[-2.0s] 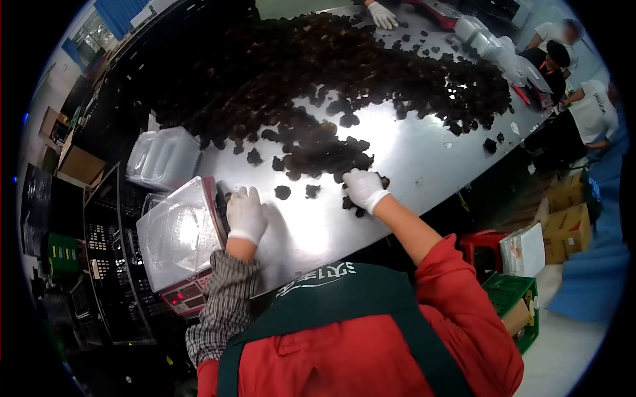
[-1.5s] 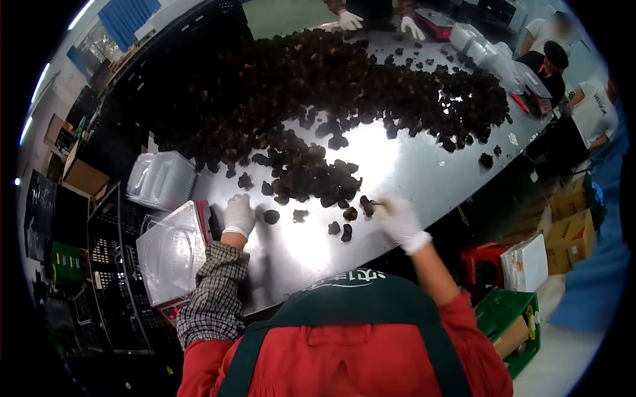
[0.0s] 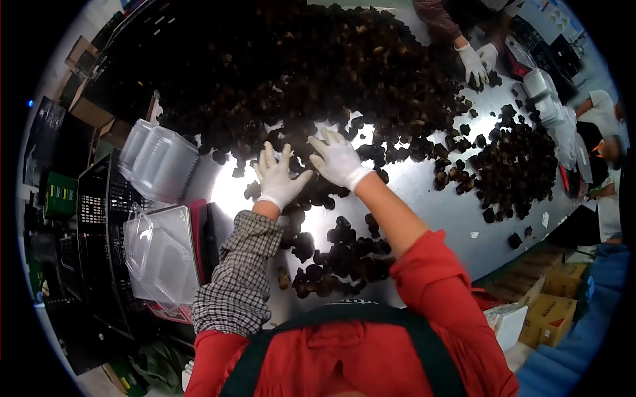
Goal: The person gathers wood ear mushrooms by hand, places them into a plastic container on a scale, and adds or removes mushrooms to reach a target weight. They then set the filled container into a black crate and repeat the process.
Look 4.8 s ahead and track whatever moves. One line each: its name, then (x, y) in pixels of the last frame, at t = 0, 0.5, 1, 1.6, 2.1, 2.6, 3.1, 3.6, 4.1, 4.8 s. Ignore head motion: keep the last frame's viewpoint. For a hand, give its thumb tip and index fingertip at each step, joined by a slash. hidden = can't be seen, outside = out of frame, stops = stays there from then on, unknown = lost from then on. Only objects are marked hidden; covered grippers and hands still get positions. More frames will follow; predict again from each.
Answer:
handful of wood ear mushrooms: (338, 260) (344, 261) (349, 267) (347, 278) (347, 283) (301, 253) (129, 286) (155, 278) (161, 271) (161, 271)
left hand: (309, 173)/(286, 146) (293, 236)/(282, 211) (286, 285)/(269, 255) (325, 314)/(310, 268) (340, 290)/(348, 265) (296, 265)/(295, 215) (138, 295)/(127, 272) (169, 285)/(136, 264) (126, 302)/(122, 293) (179, 323)/(164, 313)
right hand: (314, 157)/(313, 139) (392, 231)/(391, 217) (420, 253)/(432, 231) (368, 301)/(383, 258) (352, 294)/(356, 267) (312, 280)/(303, 216) (136, 300)/(118, 267) (143, 252)/(142, 234) (263, 234)/(262, 220) (153, 245)/(150, 234)

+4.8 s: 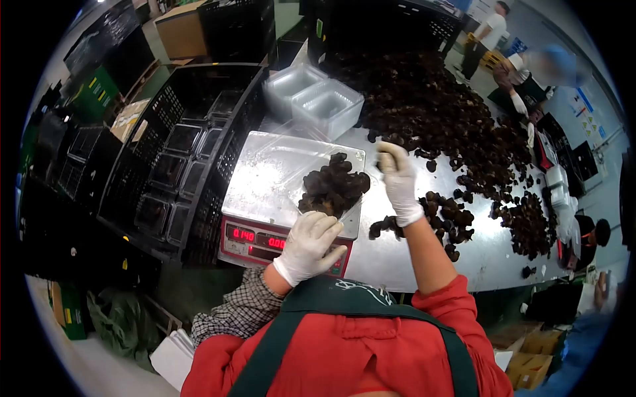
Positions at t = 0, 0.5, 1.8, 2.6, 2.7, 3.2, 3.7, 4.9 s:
clear plastic clamshell container: (313, 177) (313, 177) (313, 177) (312, 181) (313, 182) (328, 192) (331, 192) (205, 125)
left hand: (340, 247)/(342, 226) (200, 189)/(207, 178) (206, 186)/(220, 178) (230, 149)/(253, 162) (225, 145)/(245, 147) (306, 226)/(296, 202) (292, 226)/(289, 210) (189, 130)/(187, 119)
right hand: (380, 155)/(378, 145) (404, 154)/(402, 145) (367, 203)/(367, 192) (377, 167)/(374, 164) (373, 173)/(369, 174) (376, 197)/(371, 189) (372, 210)/(375, 205) (400, 257)/(400, 257)

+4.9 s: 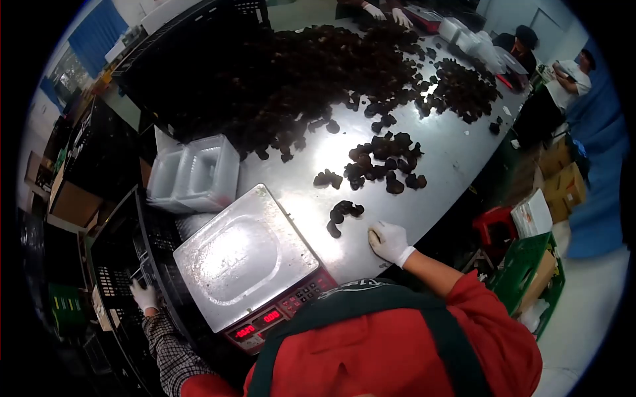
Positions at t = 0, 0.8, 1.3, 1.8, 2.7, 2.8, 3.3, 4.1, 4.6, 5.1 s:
clear plastic clamshell container: hidden (195, 166) (240, 250) stops
handful of wood ear mushrooms: (385, 162) (385, 162) (385, 162) (385, 162) (381, 168) (382, 166) (390, 183) (390, 185) (384, 191) (389, 190)
left hand: (140, 285)/(131, 278) (209, 171)/(194, 173) (289, 277)/(273, 270) (371, 229)/(333, 217) (350, 187)/(317, 171) (347, 183)/(315, 167) (404, 207)/(387, 180) (377, 222)/(345, 204) (388, 221)/(357, 193) (391, 235)/(351, 207)
right hand: (373, 232)/(373, 232) (375, 229)/(374, 228) (387, 188)/(384, 178) (413, 189)/(406, 178) (393, 146)/(387, 138) (381, 131)/(375, 124) (399, 201)/(390, 191) (394, 134)/(393, 134) (398, 171)/(391, 156) (421, 157)/(417, 141)

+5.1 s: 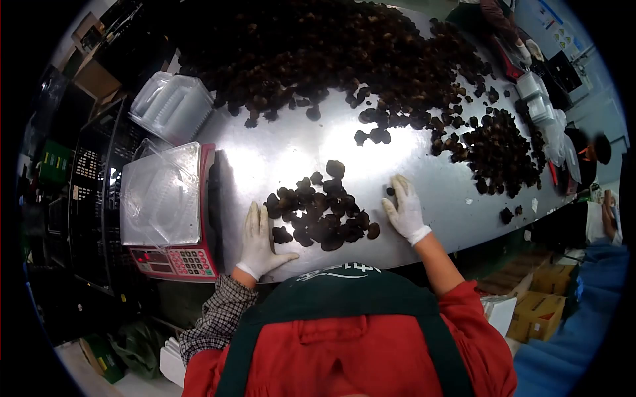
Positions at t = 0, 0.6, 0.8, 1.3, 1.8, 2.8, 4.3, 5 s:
handful of wood ear mushrooms: (320, 212) (318, 224) (329, 223) (334, 221) (336, 225) (344, 205) (170, 204) (170, 204)
left hand: (295, 256)/(263, 208) (318, 261)/(306, 205) (314, 256)/(297, 199) (311, 254)/(302, 189) (316, 254)/(320, 191) (344, 216)/(348, 193) (145, 224)/(126, 195) (99, 242)/(96, 233)
right hand: (386, 198)/(393, 178) (322, 226)/(320, 200) (359, 204)/(360, 184) (372, 197)/(375, 179) (324, 206)/(323, 177) (349, 218)/(351, 189) (211, 159)/(212, 138) (339, 218)/(342, 199)

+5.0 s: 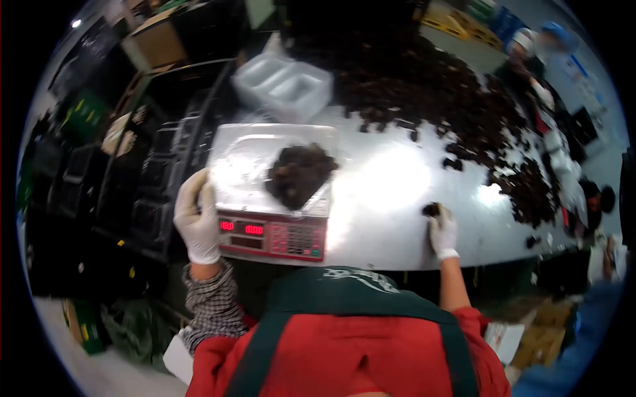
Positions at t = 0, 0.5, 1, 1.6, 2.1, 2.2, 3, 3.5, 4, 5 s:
clear plastic clamshell container: (283, 171) (283, 171) (283, 171) (283, 171) (283, 171) (283, 171) (263, 169) (275, 171) (278, 187) (215, 149)
handful of wood ear mushrooms: (299, 175) (299, 175) (299, 175) (299, 175) (299, 175) (299, 175) (271, 181) (275, 173) (275, 184) (208, 157)
small clump of wood ear mushrooms: (431, 209) (429, 209) (331, 133) hidden hidden hidden hidden hidden hidden hidden
left hand: (209, 185)/(206, 173) (195, 200)/(196, 188) (207, 185)/(208, 175) (169, 182)/(175, 170) (256, 123)/(259, 106) (270, 125)/(277, 107) (220, 157)/(218, 148) (286, 228)/(282, 200) (259, 224)/(258, 222) (187, 211)/(174, 167)
right hand: (434, 220)/(439, 205) (437, 214)/(436, 202) (330, 141)/(327, 124) (334, 151)/(333, 140) (347, 146)/(347, 137) (342, 153)/(342, 147) (305, 117)/(303, 125) (280, 139)/(280, 143) (303, 197)/(292, 176) (273, 189)/(274, 172)

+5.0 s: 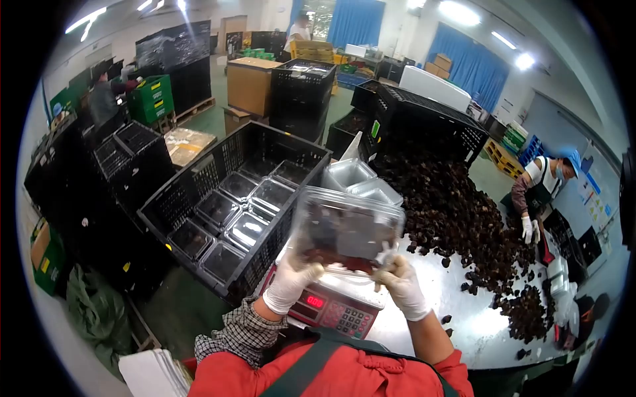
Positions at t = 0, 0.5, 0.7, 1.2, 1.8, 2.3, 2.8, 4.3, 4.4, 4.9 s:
clear plastic clamshell container: (348, 230) (239, 215) (246, 217) (253, 190) hidden hidden hidden hidden hidden hidden
clear plastic clamshell container: hidden hidden hidden hidden (358, 193) (369, 213) (340, 254) stops
handful of wood ear mushrooms: (346, 234) (241, 217) (247, 218) hidden hidden hidden hidden hidden hidden hidden
pair of wood ear mushroom pieces: (447, 326) (447, 326) (447, 326) (447, 326) (447, 326) (447, 326) (448, 326) (399, 327) (408, 321) (400, 306)
left hand: (323, 266)/(308, 226) (225, 201)/(226, 203) (237, 211)/(238, 215) (261, 203)/(246, 185) (376, 212)/(367, 210) (403, 228)/(399, 220) (439, 319)/(449, 304) (410, 316)/(411, 326) (417, 313)/(416, 321) (412, 305)/(413, 301)
right hand: (379, 274)/(382, 263) (412, 317)/(416, 312) (409, 324)/(410, 321) (413, 321)/(414, 321) (411, 321)/(412, 323) (415, 321)/(416, 322) (457, 338)/(460, 333) (417, 309)/(429, 295) (442, 329)/(455, 318) (433, 337)/(442, 328)

